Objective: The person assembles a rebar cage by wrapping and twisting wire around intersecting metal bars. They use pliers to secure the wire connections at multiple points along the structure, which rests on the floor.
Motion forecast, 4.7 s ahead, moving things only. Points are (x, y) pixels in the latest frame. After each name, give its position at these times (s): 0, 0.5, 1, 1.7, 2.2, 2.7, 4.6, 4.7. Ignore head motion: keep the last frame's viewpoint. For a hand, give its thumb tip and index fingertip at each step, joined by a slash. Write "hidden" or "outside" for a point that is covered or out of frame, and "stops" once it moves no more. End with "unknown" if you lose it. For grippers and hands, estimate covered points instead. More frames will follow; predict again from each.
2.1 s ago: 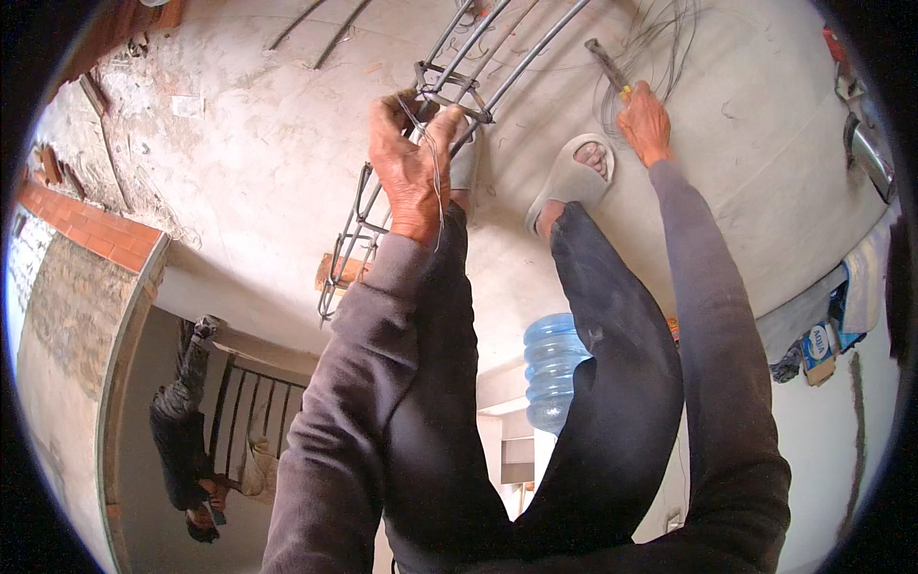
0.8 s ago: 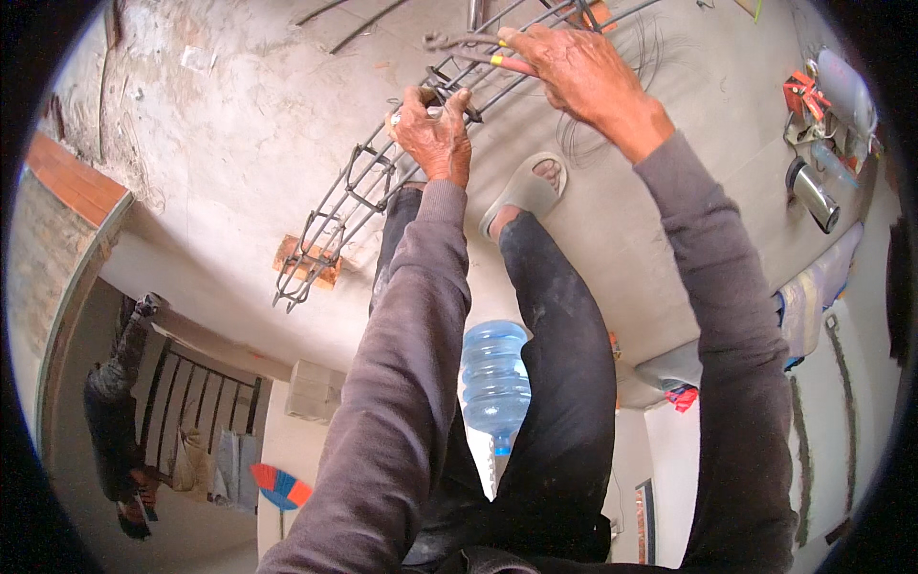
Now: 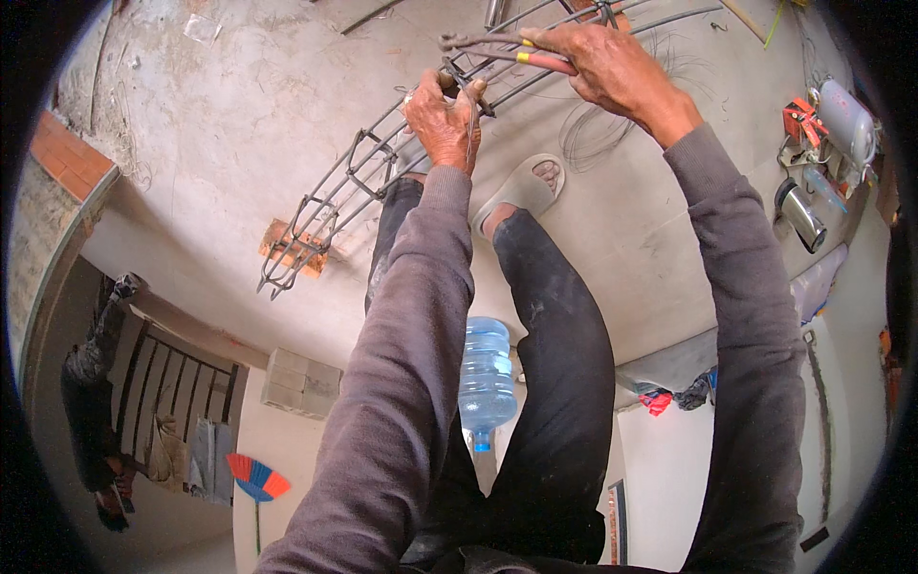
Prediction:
red-handled pliers: (522, 52) (599, 93) (596, 77) (527, 19) (520, 19) (506, 20) (509, 50) (507, 49)
left hand: (481, 83)/(451, 92) (491, 82)/(458, 87) (492, 78)/(465, 82) (487, 82)/(471, 82) (493, 77)/(471, 80) (495, 77)/(474, 81) (518, 71)/(493, 53) (510, 80)/(481, 64)
right hand: (571, 58)/(536, 38) (601, 136)/(573, 122) (623, 126)/(594, 79) (555, 18)/outside (547, 10)/outside (530, 6)/outside (532, 42)/(558, 27) (528, 45)/(558, 28)

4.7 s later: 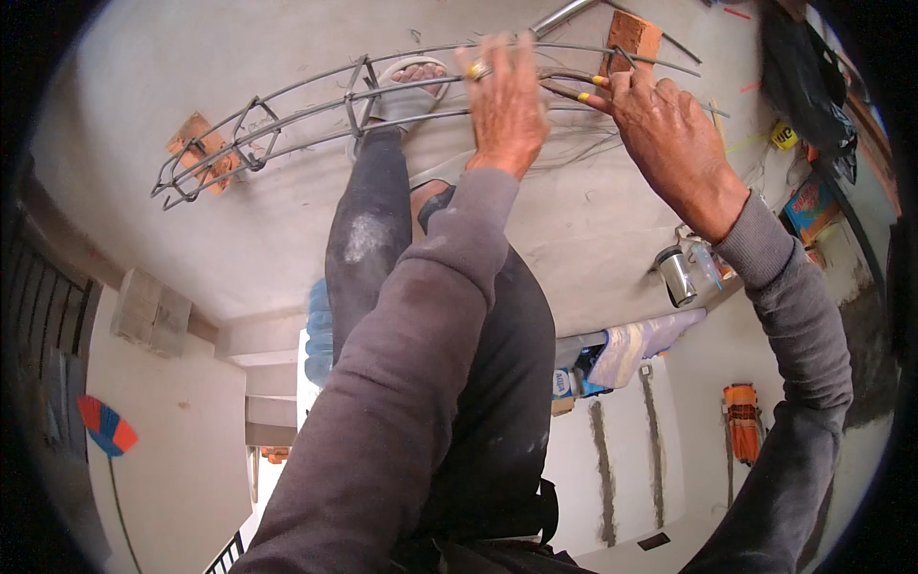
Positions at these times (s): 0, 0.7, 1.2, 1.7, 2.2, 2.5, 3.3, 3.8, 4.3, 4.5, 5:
red-handled pliers: (591, 89) (580, 126) (558, 146) (548, 153) (568, 142) (578, 140) (588, 102) (595, 128) (600, 103) stops
left hand: (544, 94)/(534, 69) (525, 104)/(507, 73) (512, 98)/(502, 76) (508, 95)/(503, 73) (551, 141)/(577, 89) (582, 138)/(589, 125) (527, 113)/(506, 59) (597, 132)/(611, 103) (603, 110)/(609, 97) (594, 118)/(604, 73) (606, 105)/(613, 95)
right hand: (610, 100)/(640, 106) (602, 169)/(589, 172) (562, 197)/(547, 188) (547, 203)/(531, 186) (585, 183)/(565, 184) (593, 170)/(589, 186) (637, 134)/(639, 138) (624, 162)/(603, 160) (642, 128)/(657, 118) (647, 133)/(656, 144) (650, 125)/(656, 104)

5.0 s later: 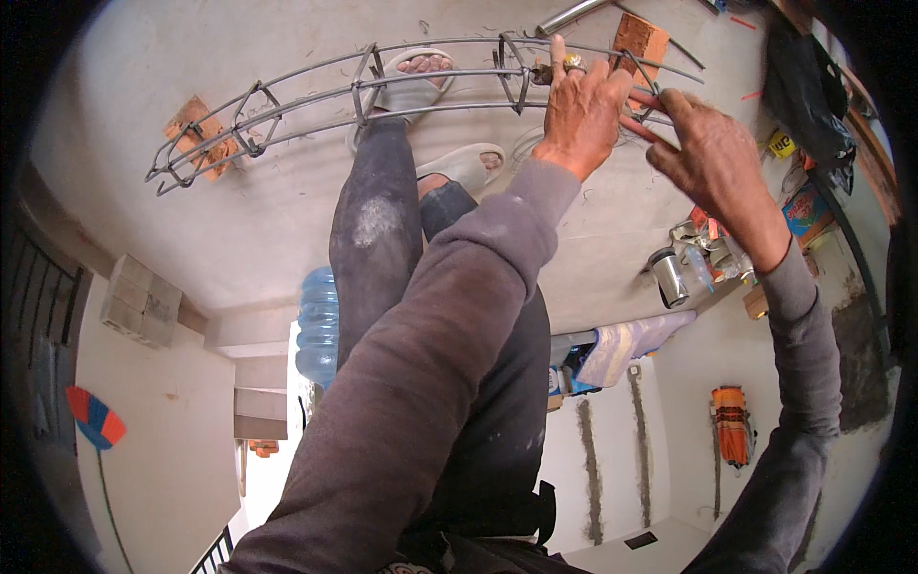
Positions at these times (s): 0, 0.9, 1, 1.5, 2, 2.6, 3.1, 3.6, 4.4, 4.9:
red-handled pliers: (608, 98) (610, 99) (609, 97) (610, 101) (613, 93) (606, 93) (616, 97) (622, 91) (620, 125) (625, 141)
left hand: (611, 103)/(619, 93) (625, 117)/(630, 95) (624, 106)/(628, 87) (621, 117)/(627, 62) (618, 103)/(630, 78) (621, 107)/(627, 80) (629, 110)/(635, 53) (630, 97)/(629, 64) (626, 142)/(633, 101) (605, 130)/(620, 74)
right hand: (656, 124)/(663, 105) (645, 128)/(666, 105) (646, 123)/(659, 98) (654, 134)/(650, 135) (664, 107)/(660, 83) (655, 119)/(667, 103) (657, 124)/(667, 139) (670, 101)/(660, 70) (653, 140)/(640, 162) (643, 190)/(613, 176)

